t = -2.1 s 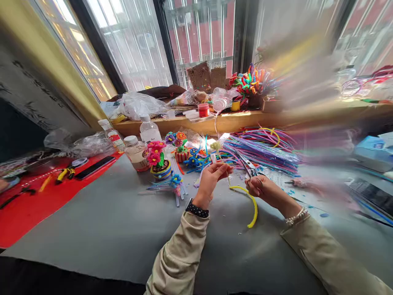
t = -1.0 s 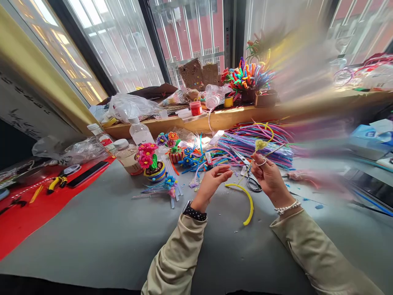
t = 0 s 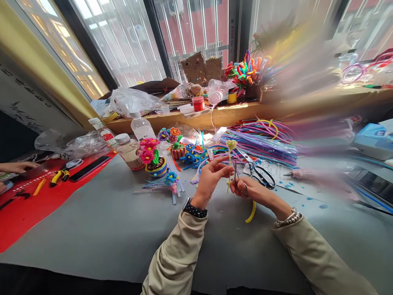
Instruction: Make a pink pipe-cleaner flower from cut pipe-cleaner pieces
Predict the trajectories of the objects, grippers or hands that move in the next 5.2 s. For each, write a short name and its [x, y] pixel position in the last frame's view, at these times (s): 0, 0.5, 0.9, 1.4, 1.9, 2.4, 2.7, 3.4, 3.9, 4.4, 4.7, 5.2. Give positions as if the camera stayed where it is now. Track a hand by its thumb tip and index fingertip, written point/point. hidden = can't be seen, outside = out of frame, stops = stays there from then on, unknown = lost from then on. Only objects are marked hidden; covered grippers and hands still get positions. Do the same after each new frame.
yellow pipe-cleaner flower on a stem: [231, 147] [233, 148] [229, 148] [229, 148] [233, 146] [240, 148] [234, 147] [234, 148] [235, 149] stops
right hand: [239, 182]/[236, 195] [235, 183]/[237, 197] [231, 184]/[239, 197] [231, 184]/[242, 195] [232, 184]/[243, 196] [239, 183]/[238, 196] [235, 183]/[243, 195] [237, 184]/[239, 196] [238, 181]/[240, 195] [237, 180]/[240, 195] [236, 178]/[243, 191] [236, 181]/[240, 196]

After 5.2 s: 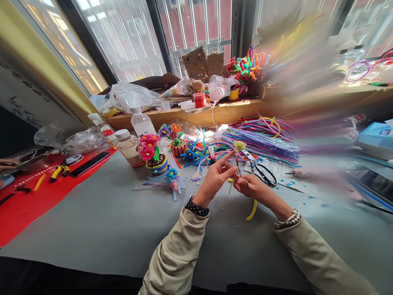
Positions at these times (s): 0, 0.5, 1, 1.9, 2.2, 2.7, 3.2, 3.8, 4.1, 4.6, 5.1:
left hand: [239, 169]/[235, 150] [238, 169]/[236, 150] [237, 169]/[235, 150] [237, 168]/[235, 151] [237, 168]/[235, 151] [235, 166]/[232, 150] [234, 165]/[231, 148] [234, 165]/[231, 148] [235, 166]/[232, 148] [237, 168]/[234, 154] [236, 168]/[236, 170]

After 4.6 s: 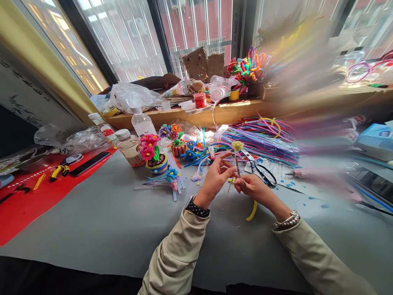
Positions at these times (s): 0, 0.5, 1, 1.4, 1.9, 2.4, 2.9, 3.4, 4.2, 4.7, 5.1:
yellow pipe-cleaner flower on a stem: [237, 147] [237, 148] [237, 147] [245, 150] [245, 151] [250, 157] [251, 163] [239, 149] [247, 158] [248, 164] [256, 158]
small metal scissors: [238, 171] [238, 170] [240, 171] [240, 171] [240, 175] [243, 181] [244, 182] [254, 165] [262, 164] [269, 168] [274, 167]
left hand: [237, 168]/[234, 154] [236, 168]/[236, 171] [235, 167]/[235, 169] [237, 168]/[238, 169] [236, 167]/[237, 171] [235, 168]/[236, 174] [234, 171]/[235, 176] [234, 168]/[234, 171] [243, 174]/[242, 180] [246, 179]/[244, 181] [248, 182]/[248, 184]
right hand: [234, 179]/[240, 194] [234, 178]/[241, 193] [232, 178]/[245, 192] [234, 179]/[243, 191] [234, 182]/[242, 193] [237, 192]/[254, 193] [240, 193]/[257, 195] [243, 171]/[244, 181] [244, 169]/[244, 172] [244, 173]/[245, 175] [251, 166]/[253, 172]

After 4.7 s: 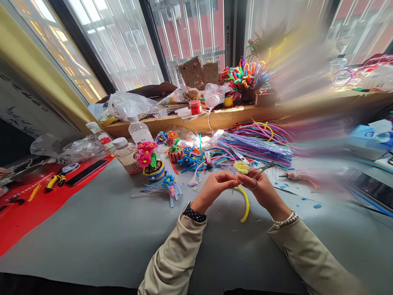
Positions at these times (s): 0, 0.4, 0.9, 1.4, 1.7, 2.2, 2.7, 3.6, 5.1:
yellow pipe-cleaner flower on a stem: [241, 168] [249, 162] [260, 153] [249, 158] [241, 169] [158, 179] [161, 183] hidden [154, 185]
small metal scissors: [261, 171] [266, 171] [271, 166] [265, 167] [257, 175] [255, 176] stops
bunch of blue and purple pipe-cleaner flowers: [169, 183] [169, 183] [169, 183] [169, 183] [169, 183] [169, 183] [169, 183] [173, 191] [166, 175]
left hand: [240, 183]/[238, 185] [242, 186]/[242, 188] [241, 192]/[239, 196] [234, 186]/[229, 183] [238, 188]/[239, 188] [144, 186]/[148, 187] [154, 191]/[160, 185] [155, 194]/[158, 195] [156, 182]/[157, 184]
right hand: [238, 177]/[239, 180] [244, 170]/[247, 176] [255, 162]/[258, 162] [245, 167]/[249, 169] [238, 179]/[240, 184] [236, 180]/[233, 180] [235, 180]/[234, 182] [235, 182]/[236, 186] [234, 182]/[234, 188]

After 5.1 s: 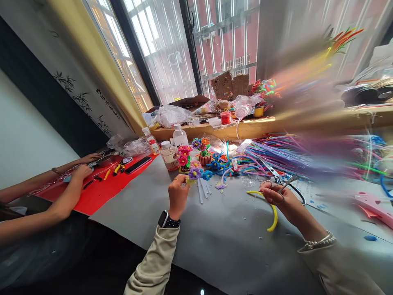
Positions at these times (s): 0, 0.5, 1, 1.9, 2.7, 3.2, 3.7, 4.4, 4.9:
yellow pipe-cleaner flower on a stem: [189, 180] [188, 181] [187, 182] hidden [189, 188] stops
small metal scissors: [284, 187] [274, 181] [278, 182] [278, 182] [279, 184] [301, 175] [304, 175] [301, 176] [299, 176]
curved yellow pipe-cleaner bundle: [273, 207] [273, 207] [273, 207] [275, 203] [274, 207] [288, 191] stops
bunch of blue and purple pipe-cleaner flowers: [199, 174] [184, 172] [195, 187] hidden [197, 193] stops
left hand: [190, 178]/[190, 180] [194, 178]/[194, 176] [182, 186]/[184, 186] [205, 194]/[209, 184] [248, 194]/[248, 196] [264, 195]/[260, 181] [239, 211]/[230, 192] [246, 217]/[234, 197] [226, 195]/[233, 187]
right hand: [262, 189]/[261, 195] [262, 183]/[268, 197] [263, 186]/[265, 194] [262, 187]/[264, 192] [261, 193]/[257, 193] [279, 177]/[280, 183] [280, 176]/[281, 180] [278, 176]/[281, 183] [277, 177]/[282, 185]

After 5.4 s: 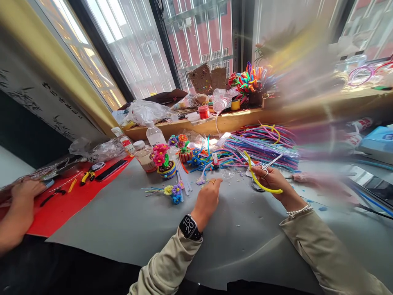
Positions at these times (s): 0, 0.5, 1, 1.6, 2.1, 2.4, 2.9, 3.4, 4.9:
curved yellow pipe-cleaner bundle: [256, 180] [259, 178] [256, 179] [255, 180] [255, 180] [256, 181] [254, 181] [253, 181] [260, 172]
left hand: [214, 188]/[221, 182] [276, 246]/[286, 234] [241, 202]/[229, 185] [223, 204]/[214, 185] [211, 196]/[211, 183] [208, 191]/[199, 177] [213, 202]/[213, 186] [216, 204]/[212, 187] [258, 209]/[251, 189]
right hand: [251, 168]/[256, 174] [254, 166]/[256, 170] [253, 167]/[257, 172] [251, 168]/[254, 175] [251, 169]/[253, 174] [251, 169]/[255, 176] [250, 169]/[255, 177] [250, 170]/[256, 177] [259, 164]/[261, 165]

